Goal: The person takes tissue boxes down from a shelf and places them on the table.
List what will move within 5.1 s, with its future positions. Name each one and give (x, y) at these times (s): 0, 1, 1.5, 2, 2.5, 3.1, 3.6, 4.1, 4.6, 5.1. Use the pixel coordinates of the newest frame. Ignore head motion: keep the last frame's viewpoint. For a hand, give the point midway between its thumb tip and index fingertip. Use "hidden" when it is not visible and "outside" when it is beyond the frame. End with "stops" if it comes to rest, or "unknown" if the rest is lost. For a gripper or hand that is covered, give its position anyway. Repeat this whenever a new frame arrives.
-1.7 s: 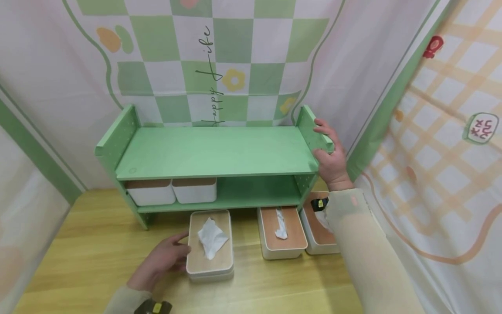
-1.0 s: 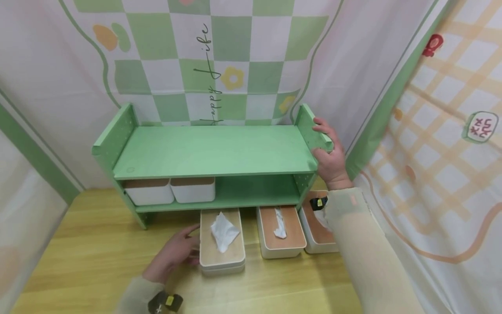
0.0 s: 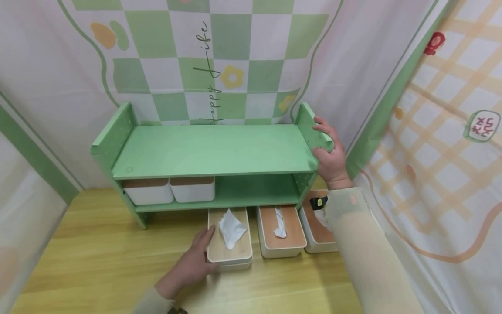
pale bamboo-lid tissue box with spread tissue: (230, 237) (237, 235) (241, 234) stops
left hand: (227, 245) (233, 238) (236, 237) (236, 238) (236, 238) (232, 238) (228, 227) (212, 204) (212, 196) (215, 196)

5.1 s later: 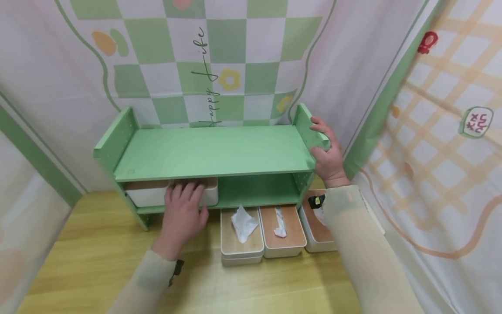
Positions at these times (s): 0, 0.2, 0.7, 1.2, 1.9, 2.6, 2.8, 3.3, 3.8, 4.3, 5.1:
wood-lid tissue box with gold packet in slot: (196, 190) (196, 190) (197, 192) (198, 193) (198, 193) (198, 195) (199, 197) (200, 200) stops
left hand: (214, 196) (215, 197) (216, 201) (218, 206) (189, 197) (185, 199) (188, 200) (188, 198) (189, 198) (192, 198) (193, 196)

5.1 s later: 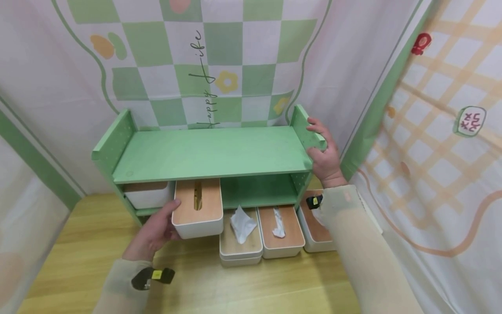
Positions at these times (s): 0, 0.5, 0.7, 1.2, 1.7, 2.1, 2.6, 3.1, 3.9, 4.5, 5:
wood-lid tissue box with gold packet in slot: (198, 204) (195, 208) (194, 209) (191, 215) (187, 224) (185, 234) (185, 239) (186, 245) stops
left hand: (191, 198) (190, 207) (189, 209) (186, 217) (180, 228) (179, 239) (177, 242) (178, 247) (177, 253) (181, 257) (182, 259)

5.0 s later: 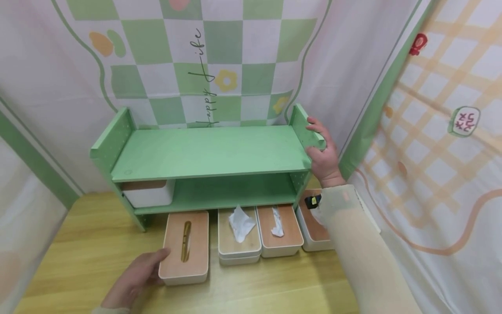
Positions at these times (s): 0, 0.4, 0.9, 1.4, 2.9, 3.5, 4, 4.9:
wood-lid tissue box with gold packet in slot: (186, 246) (187, 244) (190, 240) (192, 238) (197, 238) stops
left hand: (182, 256) (180, 248) (182, 237) (184, 234) (190, 234) (270, 262) (291, 258) (292, 274)

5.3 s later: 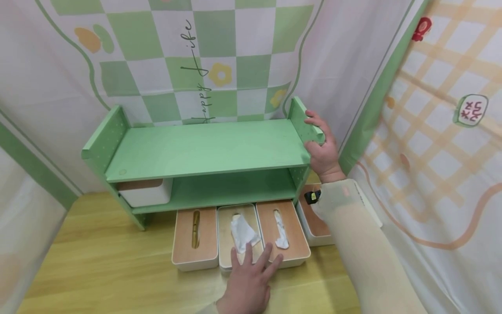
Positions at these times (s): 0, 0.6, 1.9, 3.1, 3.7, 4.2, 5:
left hand: (287, 270) (265, 262) (232, 251) (192, 214) (178, 192) (175, 189) (179, 192)

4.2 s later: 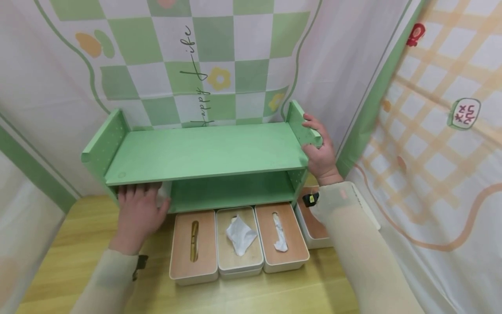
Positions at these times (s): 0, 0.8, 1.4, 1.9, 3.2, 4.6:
white wood-lid tissue box with empty-looking slot: (144, 194) (149, 194) (154, 198) (154, 200) (152, 204) (153, 210)
left hand: (175, 192) (178, 194) (180, 201) (181, 202) (138, 205) (143, 205)

